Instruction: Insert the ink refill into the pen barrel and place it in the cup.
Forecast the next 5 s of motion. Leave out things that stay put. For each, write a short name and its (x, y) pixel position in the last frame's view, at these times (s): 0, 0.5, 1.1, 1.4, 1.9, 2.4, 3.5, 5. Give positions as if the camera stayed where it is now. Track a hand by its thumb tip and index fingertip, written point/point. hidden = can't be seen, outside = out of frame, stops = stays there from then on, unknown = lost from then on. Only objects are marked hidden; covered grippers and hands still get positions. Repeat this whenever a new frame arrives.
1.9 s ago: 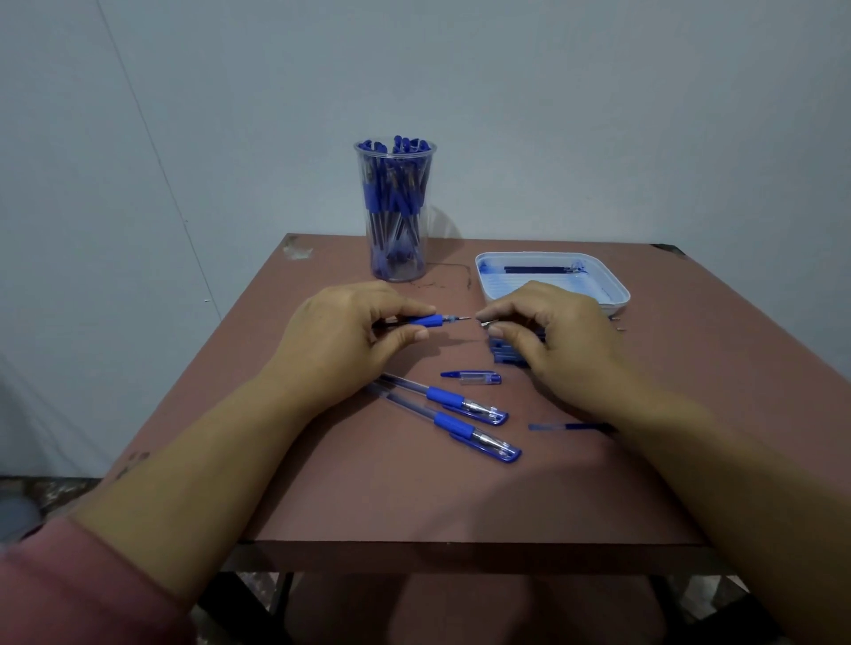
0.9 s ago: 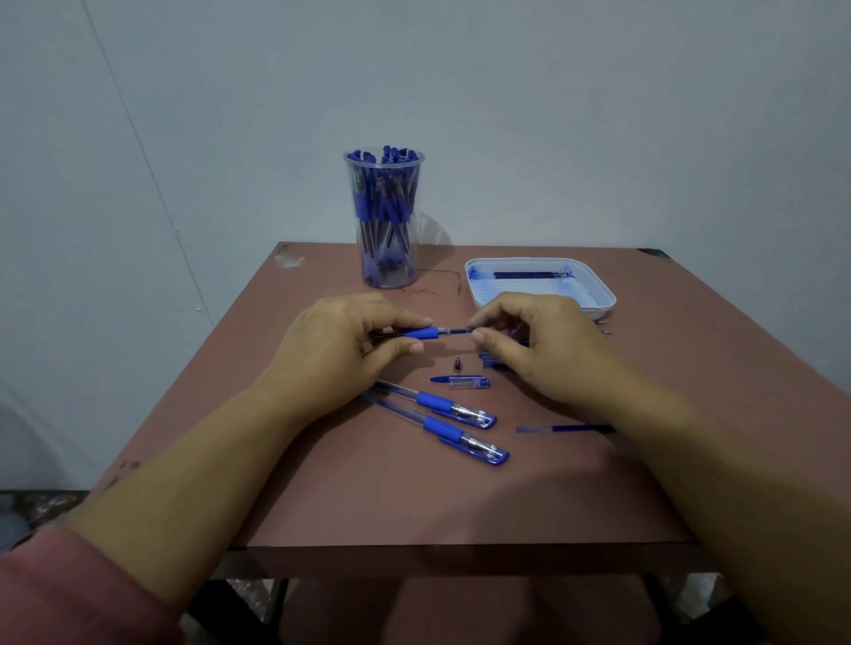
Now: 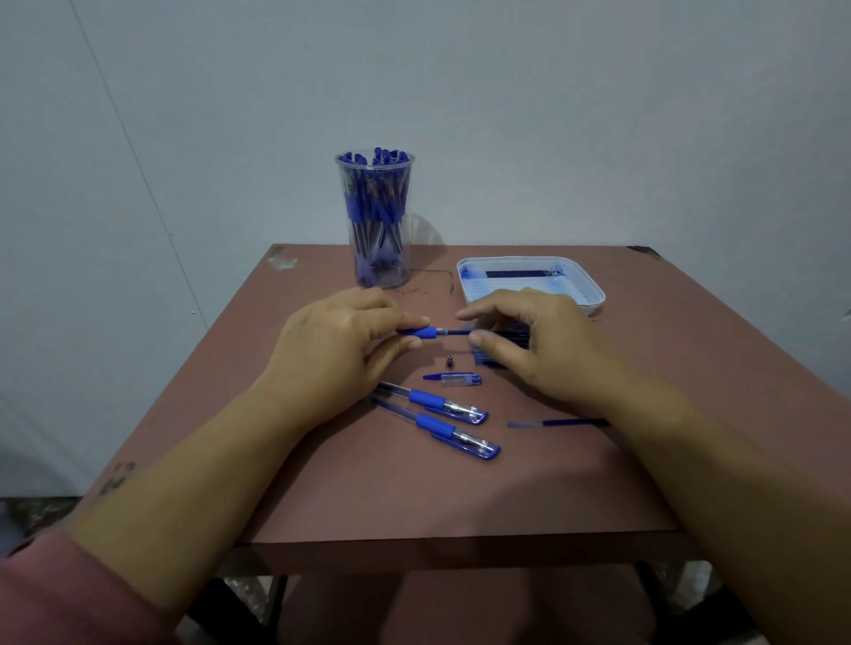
blue ink refill: (465, 332) (524, 324) (518, 321) (526, 325) (526, 325) (526, 325) hidden hidden
blue ink refill: hidden hidden hidden (520, 273) (514, 285) (522, 297) (515, 301) (477, 326)
right hand: (471, 334)/(455, 317) (523, 325)/(511, 322) (515, 312)/(508, 312) (516, 275)/(502, 270) (496, 289)/(496, 269) (515, 301)/(505, 279) (510, 304)/(508, 303) (472, 337)/(465, 304)

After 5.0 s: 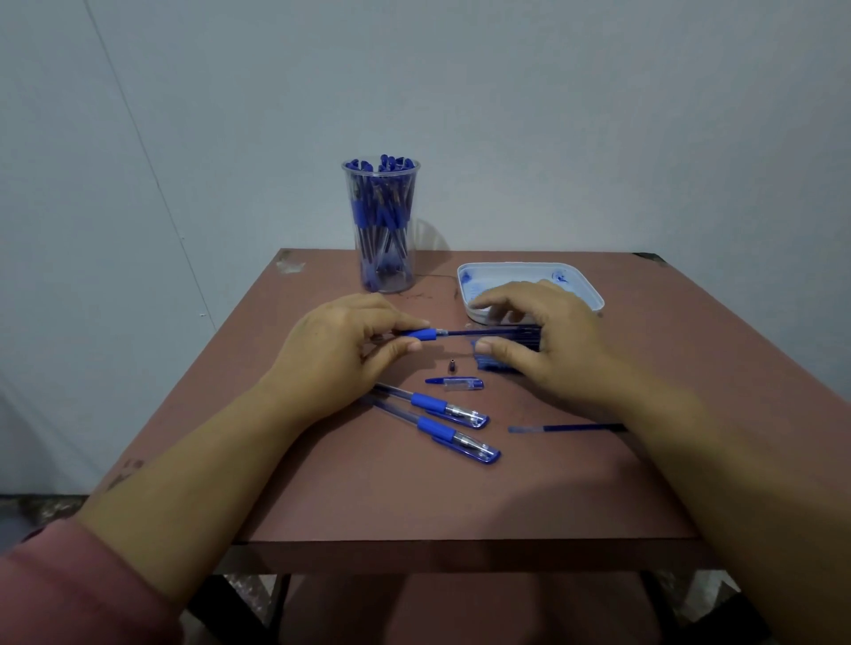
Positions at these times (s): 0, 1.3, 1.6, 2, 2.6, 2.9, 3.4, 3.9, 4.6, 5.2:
clear and blue pen cap: (456, 383) (456, 383) (456, 383) (456, 383) (456, 383) (456, 383) (456, 383) (456, 383) (483, 320) (475, 331)
small metal pen tip: (452, 366) (468, 327) (460, 331) (451, 331) (453, 335) (455, 336) (454, 333) (452, 327) (442, 324) (451, 331)
blue ink refill: (479, 331) (443, 320) (445, 328) hidden hidden hidden hidden hidden hidden hidden
right hand: (474, 341)/(467, 308) (470, 329)/(464, 326) (460, 338)/(456, 325) (452, 336)/(442, 321) (453, 335)/(450, 329) (455, 340)/(454, 329) (452, 333)/(449, 329) (451, 339)/(452, 315) (477, 323)/(472, 315) (453, 332)/(449, 317)

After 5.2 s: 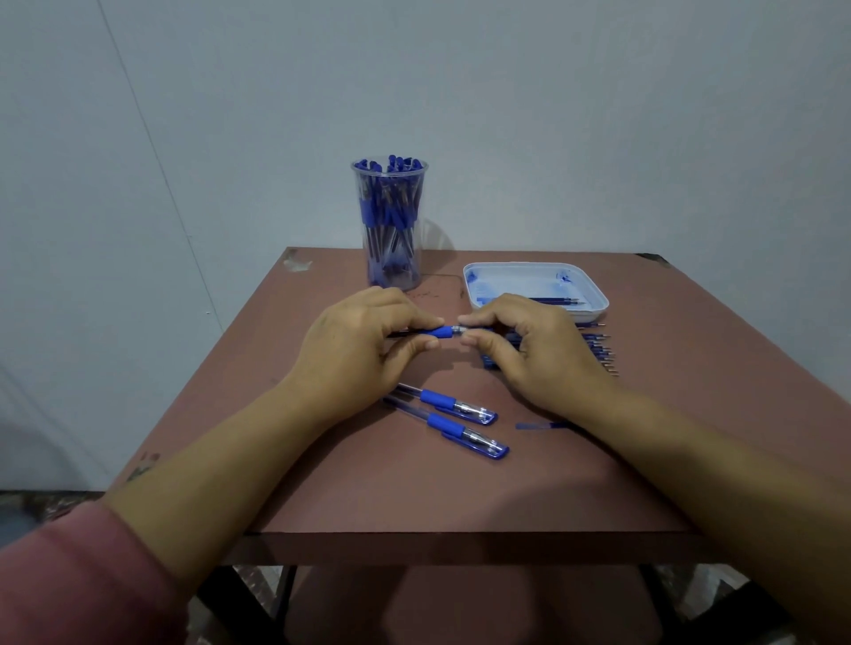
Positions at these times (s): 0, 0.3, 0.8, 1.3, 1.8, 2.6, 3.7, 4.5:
blue grip pen: (423, 332) (434, 334) (469, 287) (455, 143) (416, 144) (394, 212) hidden hidden
blue grip pen: (432, 398) (432, 398) (432, 398) (432, 398) (432, 398) (432, 398) (446, 348) (442, 324)
blue grip pen: (439, 423) (439, 423) (439, 423) (439, 423) (439, 423) (439, 423) (443, 399) (446, 397)
clear and blue pen cap: (484, 330) (479, 334) (516, 260) (502, 115) (441, 106) (404, 162) hidden hidden
clear and blue pen cap: (475, 414) (475, 414) (475, 414) (475, 414) (475, 414) (475, 414) (490, 340) (467, 326)
left hand: (436, 333)/(436, 318) (445, 333)/(443, 319) (422, 385)/(406, 317) (426, 391)/(416, 338) (424, 392)/(418, 337) (425, 390)/(417, 337) (433, 396)/(417, 340) (444, 327)/(462, 312)
right hand: (463, 331)/(458, 316) (454, 334)/(451, 324) (501, 270)/(494, 250) (484, 130)/(521, 105) (439, 129)/(453, 94) (406, 195)/(403, 152) (475, 343)/(469, 338) (477, 319)/(481, 316)

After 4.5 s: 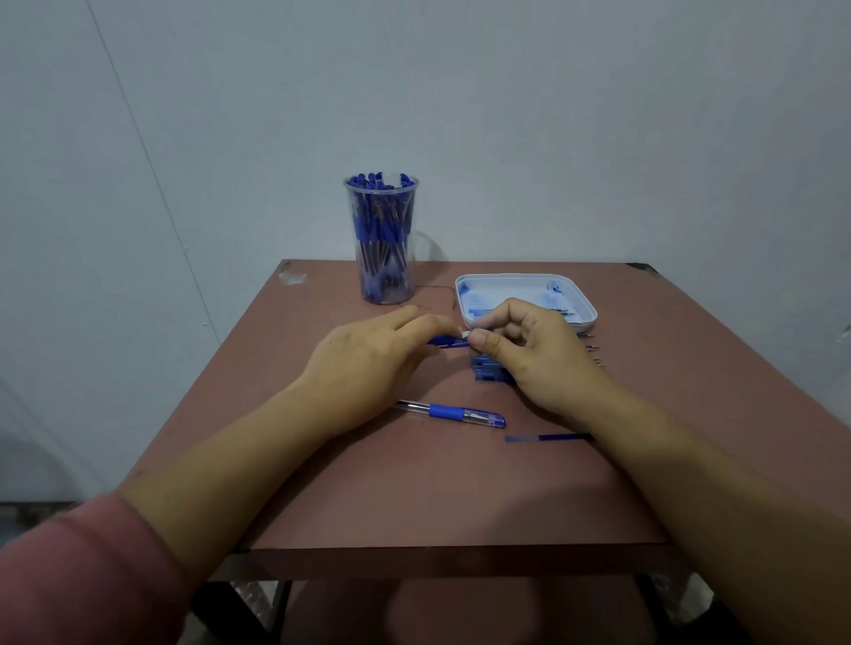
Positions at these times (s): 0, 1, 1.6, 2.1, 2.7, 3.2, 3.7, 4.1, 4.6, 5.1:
blue grip pen: (432, 339) (402, 336) (410, 335) (409, 342) (410, 343) (408, 344) (400, 340) (388, 332) (389, 336) (399, 342)
clear and blue pen cap: (457, 340) (459, 380) (469, 395) stops
small metal pen tip: hidden (442, 332) (441, 333) (441, 339) (442, 341) (442, 340) (458, 333) (457, 357) (445, 374) (445, 374)
left hand: (434, 343)/(452, 327) (406, 337)/(419, 320) (412, 332)/(425, 317) (414, 339)/(426, 325) (414, 341)/(425, 329) (415, 341)/(426, 327) (401, 340)/(413, 327) (387, 335)/(400, 320) (394, 339)/(406, 325) (402, 344)/(415, 329)
right hand: (467, 334)/(471, 331) (456, 370)/(462, 366) (443, 328)/(437, 340) (440, 335)/(432, 333) (441, 333)/(434, 331) (442, 341)/(434, 335) (453, 337)/(444, 325) (460, 345)/(443, 346) (445, 335)/(446, 329) (450, 341)/(437, 319)

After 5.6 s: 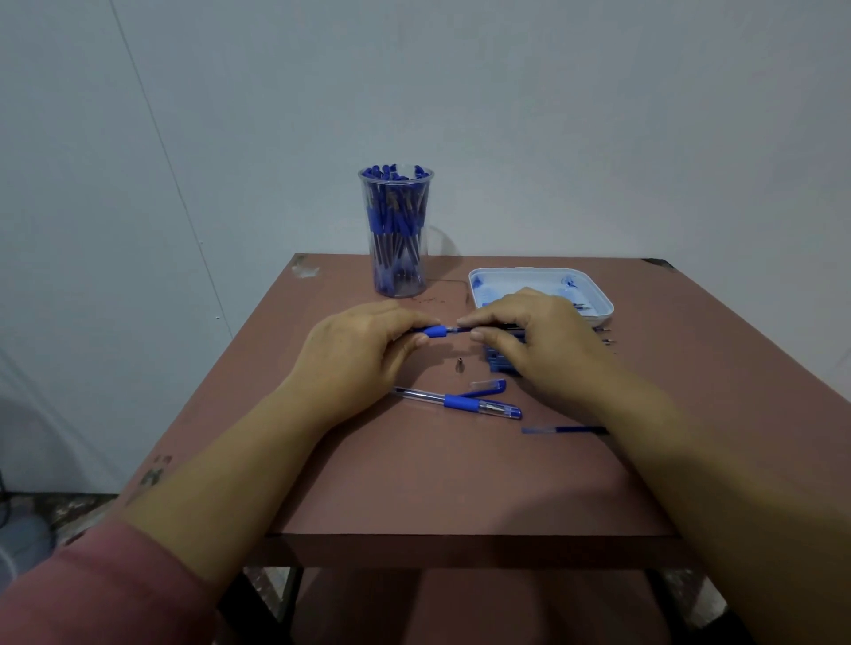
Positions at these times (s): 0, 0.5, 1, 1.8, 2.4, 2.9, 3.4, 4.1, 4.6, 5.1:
blue grip pen: (418, 332) (414, 331) (415, 333) (413, 327) (409, 325) (407, 323) (405, 320) (422, 334) (414, 326) (407, 321)
blue ink refill: (489, 328) (541, 332) (543, 336) (542, 334) (542, 334) hidden hidden hidden hidden hidden
blue ink refill: hidden (535, 305) (535, 305) (535, 305) (528, 291) (510, 317) (506, 326) (483, 334) (468, 324) (449, 320)
left hand: (421, 334)/(433, 322) (416, 333)/(428, 319) (418, 335)/(431, 322) (415, 330)/(425, 317) (412, 328)/(423, 315) (410, 326)/(423, 312) (408, 322)/(422, 307) (430, 333)/(438, 324) (418, 328)/(429, 316) (411, 324)/(423, 310)
right hand: (472, 330)/(454, 319) (544, 329)/(539, 333) (544, 344)/(538, 346) (532, 292)/(522, 288) (527, 293)/(526, 295) (504, 324)/(505, 327) (500, 331)/(502, 332) (480, 337)/(467, 329) (485, 335)/(477, 309) (476, 339)/(461, 318)

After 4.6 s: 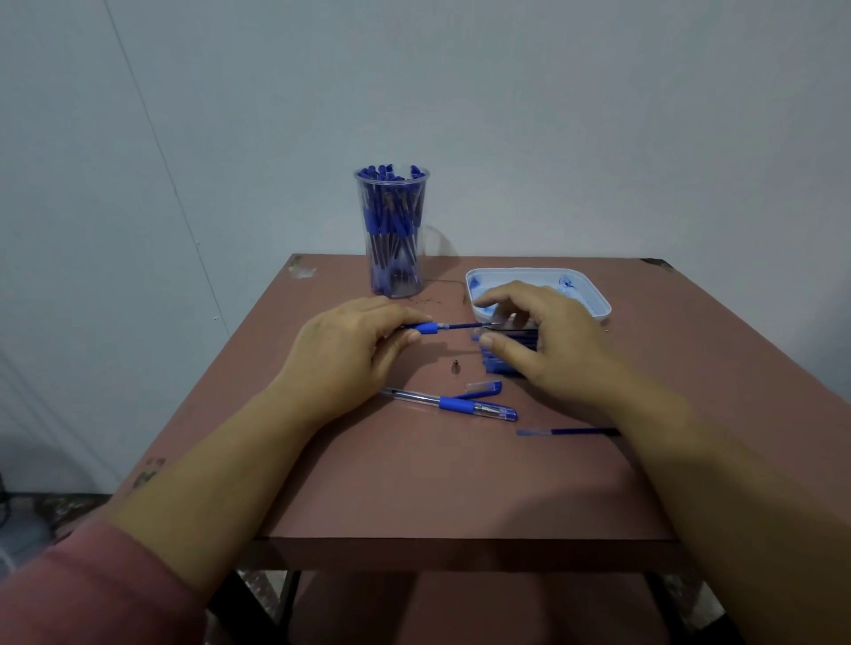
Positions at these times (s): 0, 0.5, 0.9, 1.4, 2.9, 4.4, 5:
clear and blue pen cap: (480, 390) (480, 390) (480, 390) (480, 390) (480, 390) (480, 390) (485, 320)
small metal pen tip: (455, 367) (455, 367) (455, 360) (460, 323) (457, 328) (451, 311) (451, 312)
blue ink refill: (463, 326) (444, 321) (438, 315) (444, 325) hidden hidden hidden
left hand: (413, 329)/(424, 317) (406, 326)/(418, 311) (401, 322)/(413, 308) (410, 330)/(421, 316) (421, 330)/(433, 316) (408, 313)/(415, 297) (411, 319)/(417, 300)
right hand: (480, 337)/(472, 310) (472, 340)/(456, 319) (448, 353)/(448, 355) (459, 324)/(452, 319) (450, 338)/(447, 312) (474, 356)/(467, 347) (492, 310)/(484, 311)

